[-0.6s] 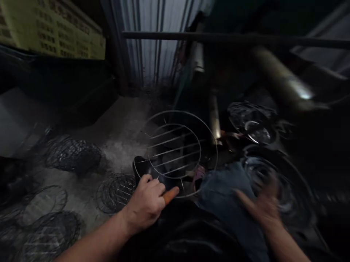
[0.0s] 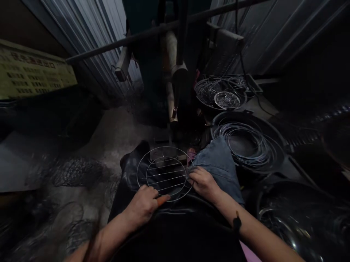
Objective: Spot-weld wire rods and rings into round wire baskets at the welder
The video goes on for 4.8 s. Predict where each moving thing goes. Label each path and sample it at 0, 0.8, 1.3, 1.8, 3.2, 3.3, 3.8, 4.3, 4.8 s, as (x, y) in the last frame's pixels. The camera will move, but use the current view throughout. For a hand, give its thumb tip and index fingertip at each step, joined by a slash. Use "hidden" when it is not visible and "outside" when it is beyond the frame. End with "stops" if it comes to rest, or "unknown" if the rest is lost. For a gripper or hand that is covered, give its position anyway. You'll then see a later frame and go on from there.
round wire basket frame with crossbars: (165, 175) (171, 158) (176, 157) (184, 153) (184, 153) (184, 153) (181, 160) (170, 163) (171, 137)
thin wire ring: hidden hidden hidden (246, 138) (308, 197) (322, 204) (220, 158) (175, 157) (171, 128)
left hand: (160, 200)/(169, 194) (161, 160)/(155, 138) (163, 157)/(156, 134) (174, 153)/(170, 134) (252, 167)/(246, 158) (258, 172)/(254, 162) (189, 151)/(190, 142) (160, 164)/(154, 145) (158, 140)/(160, 126)
right hand: (191, 176)/(190, 181) (240, 157)/(238, 154) (239, 156)/(236, 154) (251, 155)/(243, 152) outside outside (247, 135)/(243, 125) (172, 136)/(166, 136) (184, 124)/(184, 125)

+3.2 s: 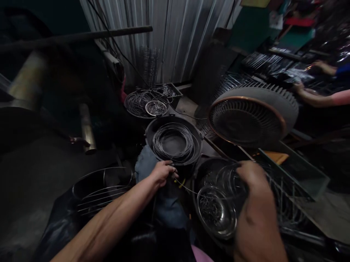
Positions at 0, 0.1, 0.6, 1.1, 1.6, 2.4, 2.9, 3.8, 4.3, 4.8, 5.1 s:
round wire basket frame with crossbars: (104, 191) (104, 191) (100, 204) (97, 208) (82, 179) (88, 157) (87, 154) (90, 156) (91, 156) (89, 157) (92, 159)
thin wire ring: (211, 178) (216, 180) (135, 185) (90, 204) (73, 171) (78, 151) (76, 147) (82, 149) (85, 151) (83, 151) (87, 153)
left hand: (175, 171)/(173, 163) (179, 175)/(178, 165) (98, 193)/(103, 179) (77, 221)/(65, 197) (61, 193)/(58, 174) (72, 171)/(71, 159) (69, 167)/(66, 156) (67, 167)/(64, 155) (90, 174)/(77, 167) unknown
right hand: (244, 170)/(241, 169) (248, 171)/(245, 169) (151, 152)/(148, 142) (71, 184)/(62, 188) (85, 163)/(88, 163) (91, 147)/(95, 148) (90, 143)/(94, 144) (90, 143)/(94, 144) (113, 142)/(115, 140) (109, 153)/(113, 150) (99, 156)/(98, 158)

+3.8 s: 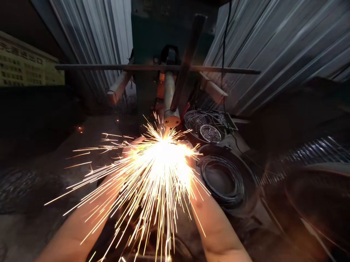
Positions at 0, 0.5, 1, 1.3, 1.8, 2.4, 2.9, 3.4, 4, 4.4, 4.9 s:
left hand: (147, 153)/(148, 142) (158, 167)/(150, 156) unknown
right hand: (175, 145)/(176, 146) (185, 151)/(185, 149) (180, 159)/(182, 157) (178, 159)/(176, 160) (171, 150)/(167, 152) (174, 152)/(172, 151) (176, 156)/(173, 157) (173, 150)/(169, 152) (185, 168)/(184, 167) (178, 158)/(174, 160) (175, 153)/(171, 154)

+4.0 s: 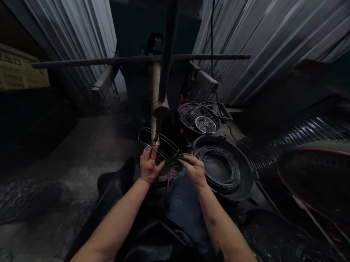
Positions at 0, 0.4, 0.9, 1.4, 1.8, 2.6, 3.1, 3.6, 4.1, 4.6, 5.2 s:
left hand: (163, 160)/(157, 146) (160, 157)/(149, 143) (160, 155)/(150, 141) (160, 156)/(149, 141) (160, 156)/(149, 141) (155, 149)/(146, 140) (156, 150)/(149, 142) (156, 150)/(150, 143) (150, 145)/(148, 145) (149, 146)/(148, 146) (143, 146)/(147, 150)
right hand: (181, 160)/(180, 159) (173, 151)/(169, 153) (169, 146)/(166, 147) (180, 163)/(177, 162) (181, 162)/(179, 161) (168, 146)/(166, 148) (179, 157)/(179, 154) (181, 160)/(177, 160) (167, 148)/(163, 149) (165, 144)/(163, 146) (174, 156)/(172, 155)

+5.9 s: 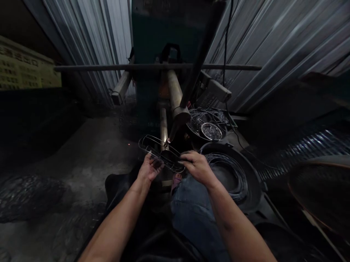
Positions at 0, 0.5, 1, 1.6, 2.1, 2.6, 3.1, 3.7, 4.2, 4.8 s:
round wire basket frame with crossbars: (161, 154) (165, 152) (170, 153) (172, 157) (172, 156) (172, 155) (166, 152) (167, 154) (168, 155) (165, 152)
thin wire ring: (163, 149) (167, 146) (171, 147) (175, 153) (175, 152) (174, 151) (168, 146) (168, 149) (169, 150) (167, 146)
left hand: (150, 152)/(155, 156) (155, 149)/(160, 153) (168, 166)/(158, 153) (171, 166)/(162, 149) (174, 166)/(164, 147) (172, 166)/(164, 148) (166, 163)/(158, 148) (168, 160)/(157, 145) (166, 161)/(156, 148) (163, 154)/(156, 148)
right hand: (180, 160)/(177, 161) (184, 155)/(182, 156) (192, 162)/(191, 158) (188, 163)/(187, 161) (183, 161)/(182, 158) (181, 161)/(179, 158) (182, 160)/(179, 161) (177, 152)/(175, 154) (183, 157)/(182, 151) (178, 146)/(175, 143)

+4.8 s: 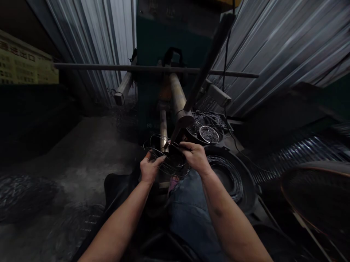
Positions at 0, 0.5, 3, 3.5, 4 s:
right hand: (179, 149)/(175, 146) (179, 148)/(176, 145) (230, 239)/(212, 205) outside (97, 235)/(84, 240)

